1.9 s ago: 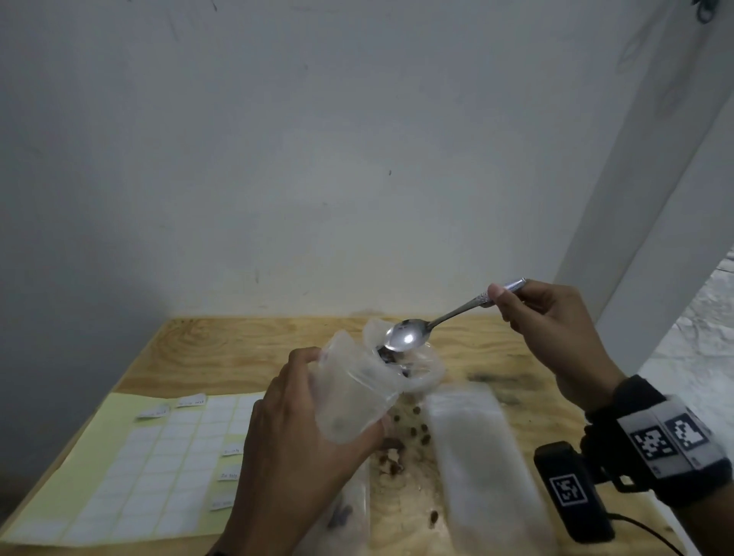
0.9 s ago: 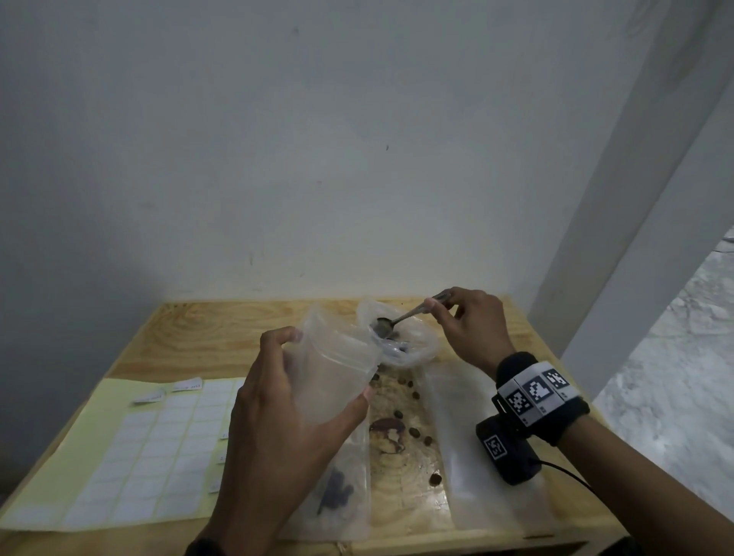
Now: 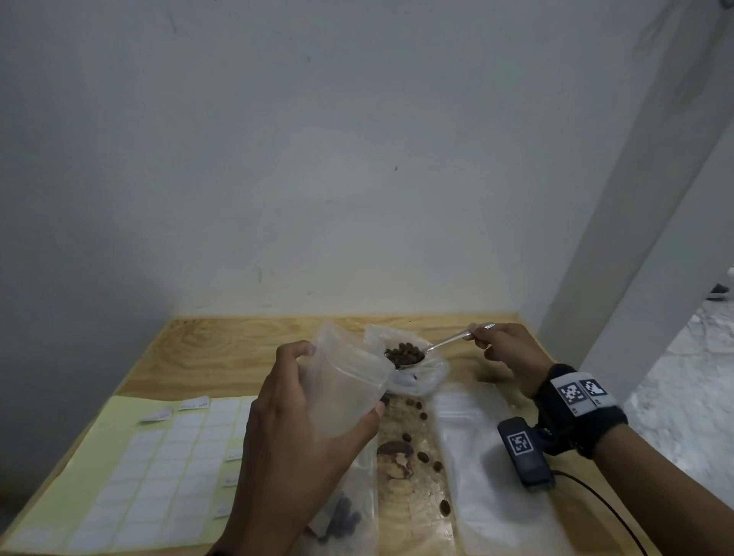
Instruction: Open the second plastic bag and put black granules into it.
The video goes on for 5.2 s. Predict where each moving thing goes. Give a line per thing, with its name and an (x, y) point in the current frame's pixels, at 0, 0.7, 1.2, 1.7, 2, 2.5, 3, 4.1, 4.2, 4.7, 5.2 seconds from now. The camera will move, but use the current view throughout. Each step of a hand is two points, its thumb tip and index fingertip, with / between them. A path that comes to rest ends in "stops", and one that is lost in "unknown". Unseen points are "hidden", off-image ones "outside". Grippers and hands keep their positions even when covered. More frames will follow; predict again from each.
metal spoon: (438, 345) (444, 317) (460, 316) (436, 332) (422, 334) (421, 345) (418, 357) stops
translucent zip pouch: (337, 407) (372, 409) (368, 411) (350, 405) (338, 406) (326, 394) (350, 404) (388, 406) (385, 404) (375, 420) (380, 426)
left hand: (388, 417)/(324, 358) (420, 422)/(365, 371) (421, 423)/(359, 362) (399, 405)/(340, 359) (387, 404)/(327, 363) (373, 383)/(314, 340) (401, 385)/(328, 342) (346, 320)/(351, 330) (344, 323)/(348, 334) (338, 334)/(343, 345) (354, 348)/(358, 360)
right hand: (472, 324)/(463, 340) (488, 281)/(475, 302) (502, 288)/(493, 314) (465, 305)/(457, 321) (444, 306)/(440, 327) (432, 327)/(437, 347) (458, 320)/(462, 325) (427, 330)/(434, 344) (424, 330)/(429, 345) (390, 347)/(389, 345) (380, 359)/(392, 369)

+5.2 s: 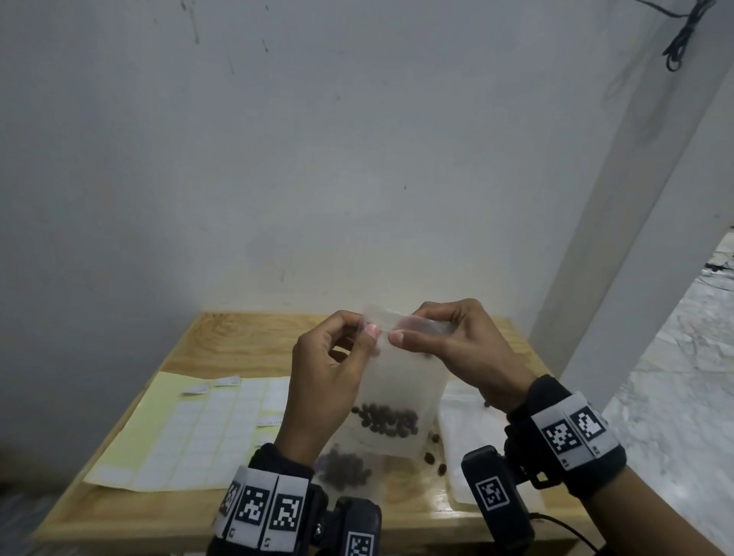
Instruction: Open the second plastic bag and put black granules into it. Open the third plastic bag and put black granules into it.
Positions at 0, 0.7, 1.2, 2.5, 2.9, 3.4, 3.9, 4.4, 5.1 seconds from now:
translucent zip pouch: (393, 384) (396, 382) (404, 386) (401, 401) (393, 403) (345, 429) (340, 436) (374, 448) (374, 448)
left hand: (375, 323)/(377, 333) (375, 328)/(373, 338) (381, 331)/(379, 339) (376, 338)/(371, 352) (364, 358)/(367, 365) (324, 377)/(321, 381) (324, 394)/(306, 402) (386, 368)/(381, 376) (457, 417)/(440, 422)
right hand: (394, 334)/(403, 343) (400, 339)/(413, 348) (409, 342)/(424, 347) (420, 350)/(416, 350) (412, 336)/(407, 339) (385, 361)/(387, 377) (372, 389)/(382, 378) (491, 356)/(489, 349) (507, 412)/(519, 427)

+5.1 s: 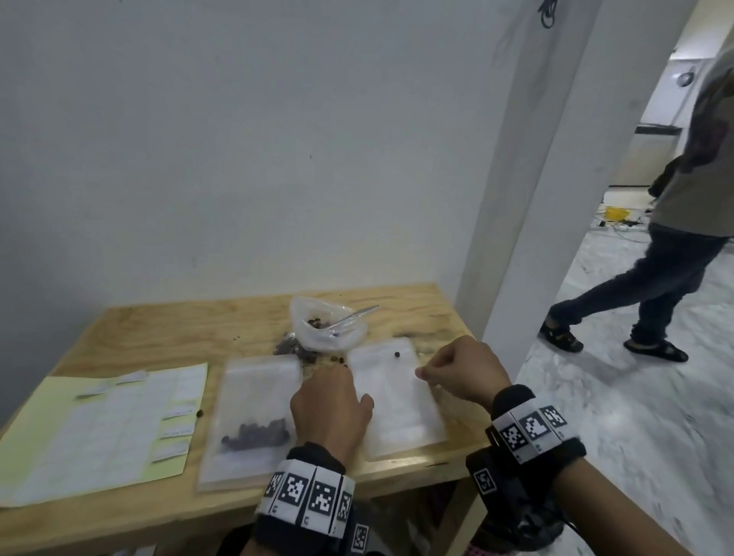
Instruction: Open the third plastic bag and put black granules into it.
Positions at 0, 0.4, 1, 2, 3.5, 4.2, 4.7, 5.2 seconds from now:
translucent zip pouch: (396, 395) (390, 375) (354, 353) (237, 349) (240, 367) (230, 368) (238, 364) (216, 361)
left hand: (367, 380)/(351, 388) (355, 374)/(341, 398) (318, 299)/(332, 305) (281, 313)/(296, 342) (268, 308)/(281, 353) (340, 394)/(275, 282) (322, 384)/(286, 309) (289, 370)/(248, 322)
right hand: (417, 369)/(429, 381) (402, 338)/(411, 344) (401, 314)/(400, 320) (295, 343)/(310, 350) (312, 317)/(329, 350) (318, 323)/(338, 348) (299, 346)/(295, 344) (336, 294)/(332, 296)

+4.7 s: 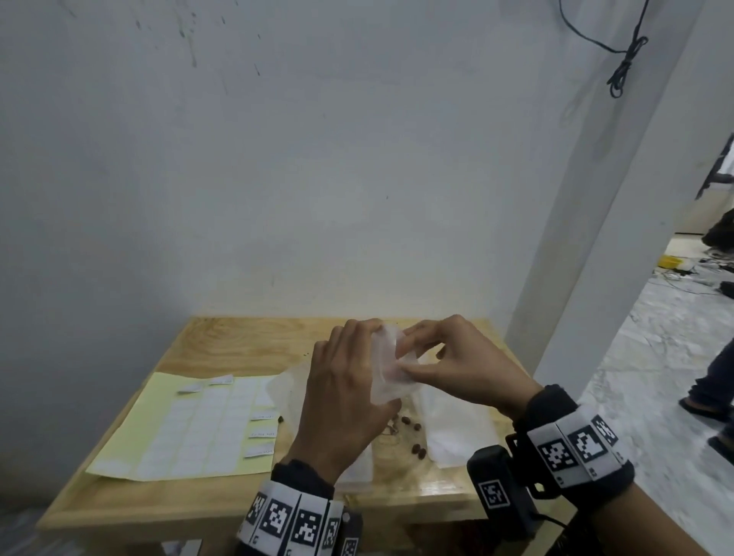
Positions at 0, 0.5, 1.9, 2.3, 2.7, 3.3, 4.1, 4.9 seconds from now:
metal spoon: hidden (404, 345) (390, 341) (399, 335) (422, 339) (424, 321) (419, 320) (392, 336)
translucent zip pouch: (381, 373) (350, 373) (323, 374) (324, 370) (338, 370) (370, 376) (340, 380) (315, 380)
left hand: (408, 402)/(384, 331) (377, 387)/(346, 340) (356, 374)/(319, 335) (357, 371)/(318, 329) (369, 373)/(331, 328) (402, 388)/(369, 337) (372, 385)/(333, 334) (350, 385)/(309, 331)
right hand: (394, 365)/(392, 363) (417, 322)/(412, 323) (401, 324)/(406, 338) (422, 318)/(419, 331) (456, 317)/(452, 334) (460, 290)/(462, 312) (448, 294)/(444, 308) (410, 319)/(409, 333)

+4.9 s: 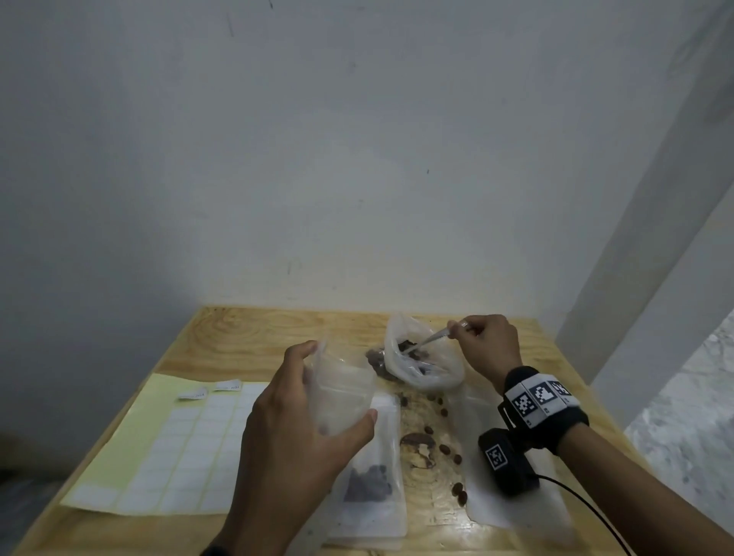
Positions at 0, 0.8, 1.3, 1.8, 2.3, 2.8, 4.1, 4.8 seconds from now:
metal spoon: (427, 340) (430, 339) (436, 326) (426, 334) (429, 346) (427, 335) (448, 319) (445, 322)
translucent zip pouch: (336, 413) (327, 413) (326, 418) (330, 422) (326, 417) (321, 413) (385, 407) (374, 422)
left hand: (382, 423)/(330, 345) (373, 425)/(320, 346) (370, 431)/(321, 353) (376, 443)/(325, 353) (370, 432)/(321, 351) (364, 426)/(314, 349) (437, 415)/(371, 349) (422, 426)/(356, 351)
right hand: (450, 321)/(448, 338) (466, 320)/(461, 335) (473, 294)/(472, 323) (449, 318)/(449, 338) (444, 333)/(458, 358) (459, 320)/(453, 334) (504, 282)/(501, 314) (512, 269)/(513, 307)

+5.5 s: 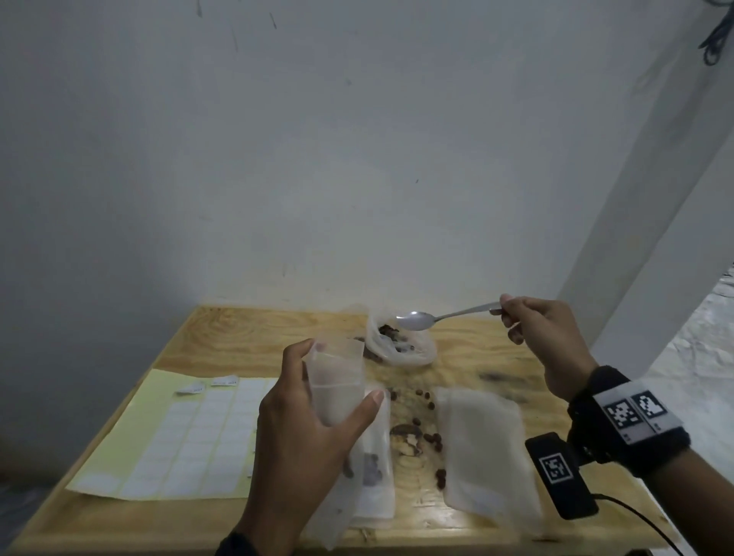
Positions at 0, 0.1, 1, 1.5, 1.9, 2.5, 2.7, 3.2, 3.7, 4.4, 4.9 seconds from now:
metal spoon: (452, 315) (450, 320) (433, 358) stops
translucent zip pouch: (337, 418) (331, 418) (340, 442) (358, 438) (380, 447) (400, 458) (398, 462) (400, 499) (400, 485) (409, 496) (400, 476)
left hand: (384, 402)/(328, 342) (377, 402)/(324, 343) (400, 445)/(326, 359) (434, 453)/(336, 350) (380, 389)/(350, 361) (366, 382)/(372, 405) (373, 386)/(380, 406) (384, 421)/(385, 430) (396, 413)/(394, 402) (369, 400)/(403, 431) (366, 394)/(385, 406)
right hand: (505, 294)/(491, 315) (497, 302)/(486, 326) (467, 349)/(475, 341) (399, 390)/(401, 410) (421, 368)/(427, 385) (415, 381)/(406, 387) (415, 393)/(414, 397) (411, 428)/(414, 437) (426, 413)/(419, 403) (451, 432)/(458, 437) (437, 423)/(462, 439)

